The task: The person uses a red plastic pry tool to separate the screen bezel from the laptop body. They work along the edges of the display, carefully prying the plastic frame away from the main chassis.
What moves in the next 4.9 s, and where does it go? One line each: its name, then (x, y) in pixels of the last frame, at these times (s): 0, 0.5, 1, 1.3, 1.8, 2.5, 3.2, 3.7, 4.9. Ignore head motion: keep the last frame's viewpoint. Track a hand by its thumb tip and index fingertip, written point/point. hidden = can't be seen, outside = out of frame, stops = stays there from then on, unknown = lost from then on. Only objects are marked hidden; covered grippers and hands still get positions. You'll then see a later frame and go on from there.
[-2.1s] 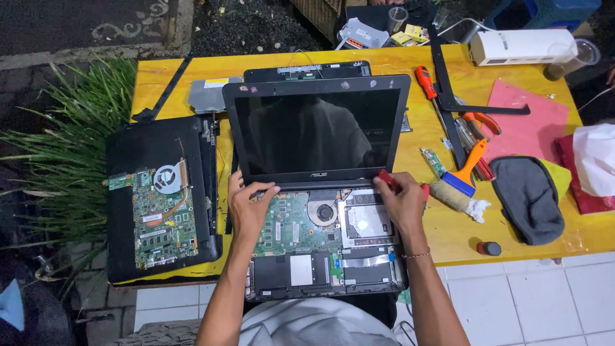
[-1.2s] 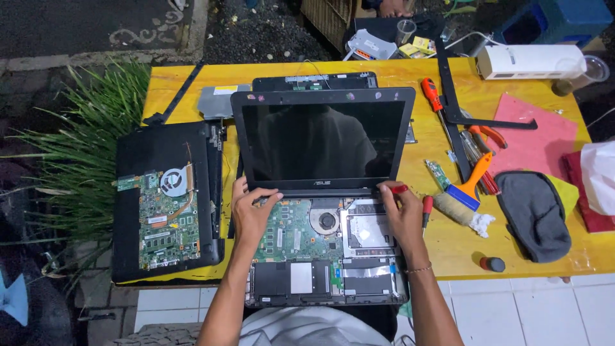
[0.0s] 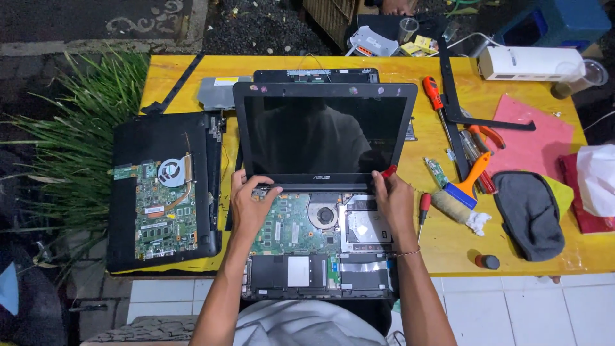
red plastic pry tool: (388, 172) (390, 174) (391, 176) (389, 175) (370, 181) (292, 203) (286, 207) stops
left hand: (280, 189)/(271, 184) (281, 190)/(238, 163) (276, 189)/(240, 160) (277, 187)/(248, 167) (277, 186)/(247, 166) (276, 185)/(247, 164) (264, 176)/(250, 164) (261, 174)/(246, 162) (270, 193)/(254, 181)
right hand: (375, 173)/(374, 188) (378, 175)/(375, 189) (379, 175)/(375, 188) (379, 175)/(375, 189) (360, 178)/(359, 181) (299, 198)/(289, 190) (293, 198)/(282, 189) (291, 197)/(279, 188) (286, 201)/(281, 195)

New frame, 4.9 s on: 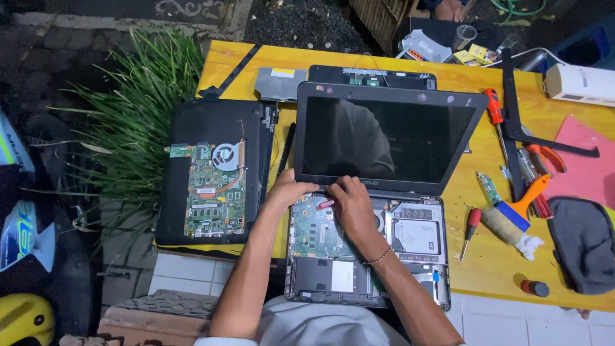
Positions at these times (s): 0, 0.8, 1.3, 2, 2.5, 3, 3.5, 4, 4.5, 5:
red plastic pry tool: (326, 204) (325, 202) (346, 201) (359, 202) (377, 203) (390, 206) (395, 206) (419, 199) (424, 200) (427, 201)
right hand: (330, 200)/(326, 193) (334, 202)/(326, 194) (349, 195)/(348, 190) (363, 199)/(364, 193) (381, 200)/(378, 196) (397, 203)/(393, 198) (399, 205)/(399, 197) (409, 200)/(426, 197) (417, 201)/(427, 194) (419, 200)/(429, 195)

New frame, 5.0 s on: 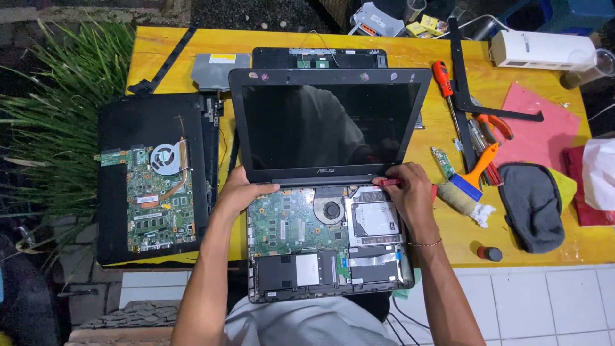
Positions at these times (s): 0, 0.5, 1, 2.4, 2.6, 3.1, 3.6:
red plastic pry tool: (385, 182) (385, 184) (385, 183) (381, 180) (381, 182) (438, 192) (451, 265)
left hand: (269, 193)/(251, 167) (277, 194)/(249, 169) (279, 194)/(254, 170) (281, 188)/(257, 161) (282, 188)/(257, 156) (281, 188)/(245, 152) (278, 215)/(239, 182)
right hand: (378, 182)/(387, 175) (376, 182)/(383, 181) (376, 181)/(384, 181) (377, 185)/(384, 179) (379, 186)/(383, 180) (427, 174)/(417, 177) (441, 250)/(433, 241)

